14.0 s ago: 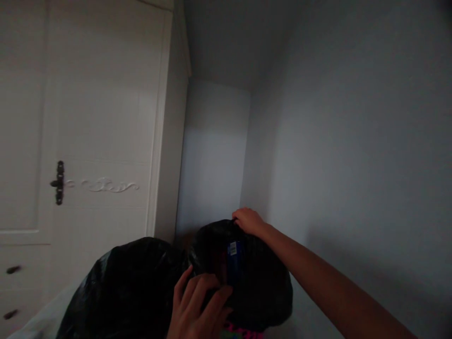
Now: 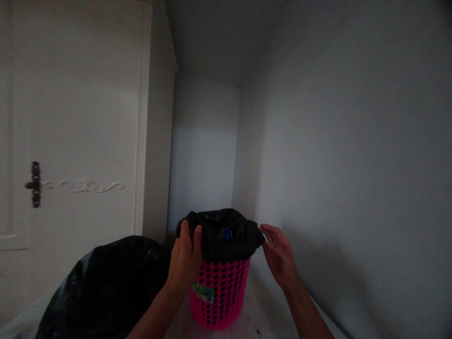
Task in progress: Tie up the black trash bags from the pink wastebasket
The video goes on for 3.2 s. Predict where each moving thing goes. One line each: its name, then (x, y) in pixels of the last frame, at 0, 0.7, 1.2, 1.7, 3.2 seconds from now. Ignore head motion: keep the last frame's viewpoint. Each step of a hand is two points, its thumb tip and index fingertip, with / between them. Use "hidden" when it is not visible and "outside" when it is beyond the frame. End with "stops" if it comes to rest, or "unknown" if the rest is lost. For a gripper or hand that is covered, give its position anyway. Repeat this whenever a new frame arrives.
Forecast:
black trash bag with rubbish: (221, 238) (214, 236) (219, 232) (215, 229) (218, 231)
left hand: (197, 228)/(191, 223) (210, 250)/(203, 235) (202, 235)/(196, 219) (195, 237)/(198, 218) (186, 210)/(184, 210)
right hand: (268, 241)/(266, 227) (249, 253)/(237, 236) (259, 231)/(253, 225) (243, 204)/(240, 210) (264, 232)/(282, 229)

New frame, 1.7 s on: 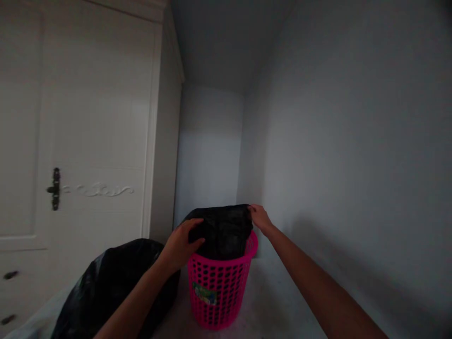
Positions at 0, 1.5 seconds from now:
left hand: (202, 239)/(204, 220) (193, 212)/(191, 213)
right hand: (248, 207)/(245, 214) (268, 234)/(287, 231)

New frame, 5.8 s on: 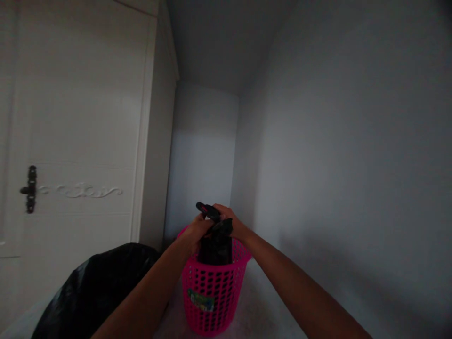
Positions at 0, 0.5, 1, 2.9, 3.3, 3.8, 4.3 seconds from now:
black trash bag with rubbish: (215, 237) (214, 237) (218, 242) (214, 241) (214, 251) (235, 196) (274, 235)
left hand: (225, 218)/(219, 213) (214, 213)/(213, 209) (221, 225)/(227, 217) (201, 210)/(200, 216) (201, 265)/(199, 248) (194, 284)/(209, 271) (172, 301)/(178, 275)
right hand: (209, 222)/(213, 218) (207, 211)/(208, 220) (215, 215)/(217, 217) (223, 229)/(231, 238) (214, 243)/(207, 242) (247, 172)/(238, 168) (274, 208)/(265, 201)

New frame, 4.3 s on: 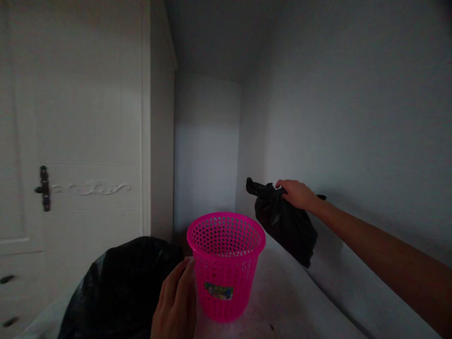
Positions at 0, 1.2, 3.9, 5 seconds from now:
black trash bag with rubbish: (286, 221) (290, 266) stops
empty black trash bag: (117, 288) (141, 230) (228, 259) (218, 254)
pink plastic wastebasket: (225, 271) (225, 271) (224, 310) hidden
left hand: (189, 286)/(193, 262) (150, 215)/(155, 210) (212, 287)/(189, 252) (185, 256)/(184, 270)
right hand: (284, 194)/(275, 188) (246, 194)/(245, 198) (259, 254)/(247, 243) (255, 243)/(246, 247)

